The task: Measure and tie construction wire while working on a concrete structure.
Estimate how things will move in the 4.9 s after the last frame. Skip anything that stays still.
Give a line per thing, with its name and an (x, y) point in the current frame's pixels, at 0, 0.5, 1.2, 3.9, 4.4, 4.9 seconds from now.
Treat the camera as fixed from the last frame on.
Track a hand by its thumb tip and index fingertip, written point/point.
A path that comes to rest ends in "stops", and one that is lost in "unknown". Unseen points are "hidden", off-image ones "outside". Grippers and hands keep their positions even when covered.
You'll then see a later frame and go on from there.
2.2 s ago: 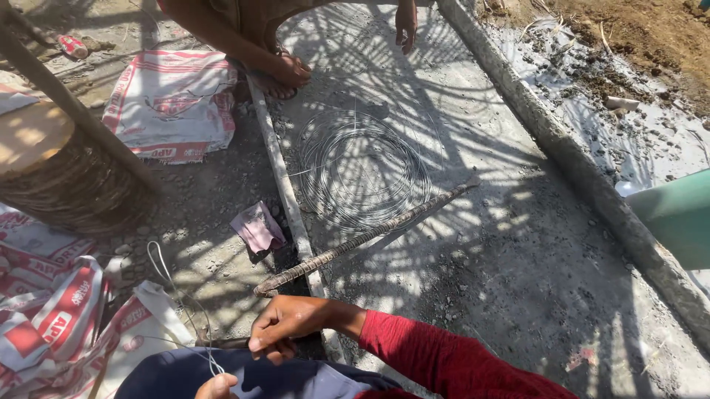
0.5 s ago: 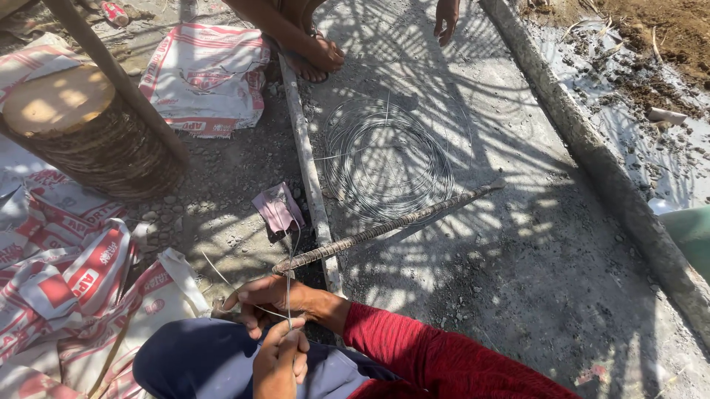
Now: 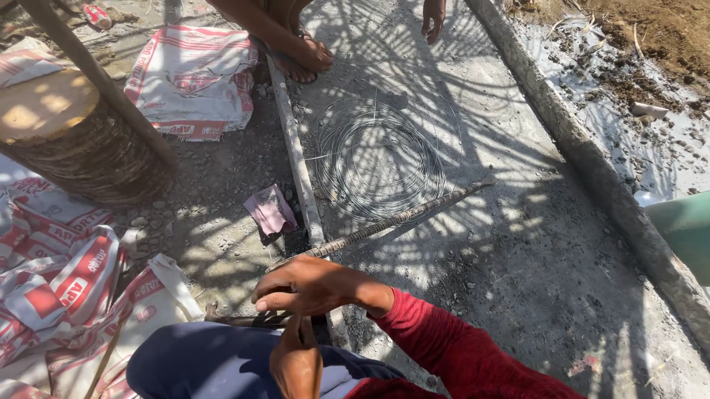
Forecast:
twisted length of tie wire: (297, 310) (300, 278) (271, 311) (311, 245) (309, 271) (320, 272)
left hand: (301, 315)/(299, 313) (298, 321)/(296, 328) (275, 329)/(279, 327) unknown
right hand: (264, 307)/(264, 301) (254, 300)/(241, 285) (304, 280)/(299, 281) (311, 218)/(307, 219) (309, 225)/(309, 228) (325, 209)/(329, 222)

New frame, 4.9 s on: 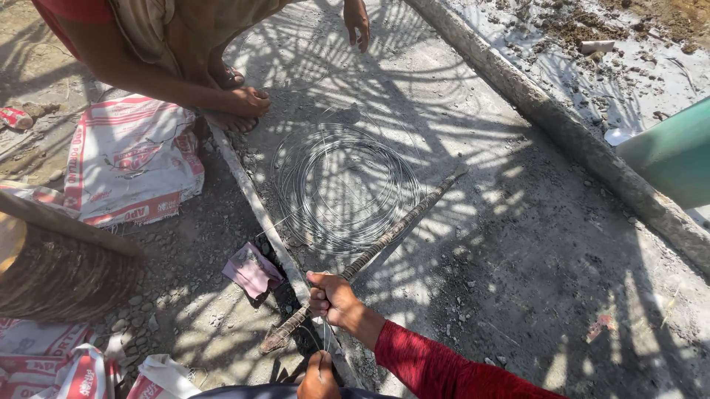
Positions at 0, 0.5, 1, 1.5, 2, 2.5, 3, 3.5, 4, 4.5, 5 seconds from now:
twisted length of tie wire: (326, 335) (329, 329) (324, 336) (336, 341) (291, 327) (314, 328) (344, 347) (327, 338) (328, 325) (322, 333) (291, 334)
left hand: (326, 356)/(322, 354) (330, 350)/(324, 347) (322, 363)/(326, 362) (333, 375)/(330, 370) (310, 373)/(304, 371) (320, 369)/(327, 366) (350, 365)/(349, 362) (345, 363)/(343, 360) (337, 345)/(341, 344) (331, 362)/(331, 361) (297, 363)/(304, 361)
right hand: (311, 271)/(319, 283) (330, 253)/(326, 270) (339, 242)/(334, 277) (326, 256)/(330, 282) (289, 361)/(273, 364) (335, 304)/(327, 304) (320, 326)/(306, 334) (323, 320)/(327, 304) (325, 311)/(323, 286) (281, 343)/(280, 305) (312, 320)/(304, 323)

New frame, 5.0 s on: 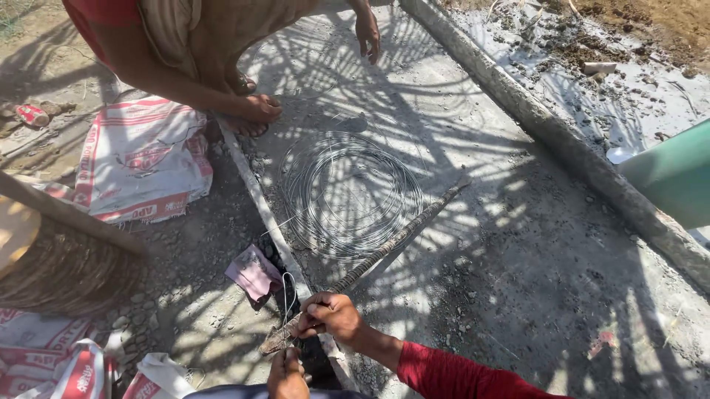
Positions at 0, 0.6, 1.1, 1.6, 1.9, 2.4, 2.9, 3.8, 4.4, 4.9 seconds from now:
twisted length of tie wire: (287, 321) (320, 323) (341, 322) (298, 323) (297, 322) (311, 316) (346, 346) (317, 347) (306, 343) (315, 350)
left hand: (292, 351)/(299, 350) (321, 351)/(324, 351) (338, 350)/(340, 353) (306, 368)/(313, 378) (299, 350)/(309, 361) (312, 337)/(320, 341) (341, 363)/(347, 366) (320, 360)/(327, 362) (311, 363)/(316, 360) (322, 362)/(327, 364)
right hand: (309, 307)/(300, 310) (302, 293)/(291, 302) (325, 293)/(319, 303) (309, 316)/(302, 322) (310, 294)/(302, 294) (312, 292)/(305, 293) (340, 328)/(331, 338) (304, 337)/(301, 331) (305, 339)/(291, 320) (316, 334)/(302, 325)

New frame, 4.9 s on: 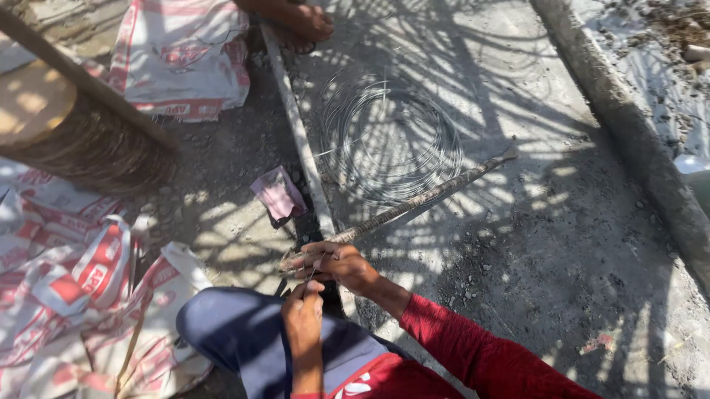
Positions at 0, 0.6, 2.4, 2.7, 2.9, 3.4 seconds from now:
twisted length of tie wire: (312, 275) (359, 298) (275, 366) outside outside outside
left hand: (316, 287)/(320, 289) (366, 305)/(375, 319) outside outside unknown
right hand: (318, 261)/(304, 249) (370, 273)/(368, 279) (296, 165)/(292, 170) (277, 184)/(286, 144) (227, 398)/(187, 365) outside

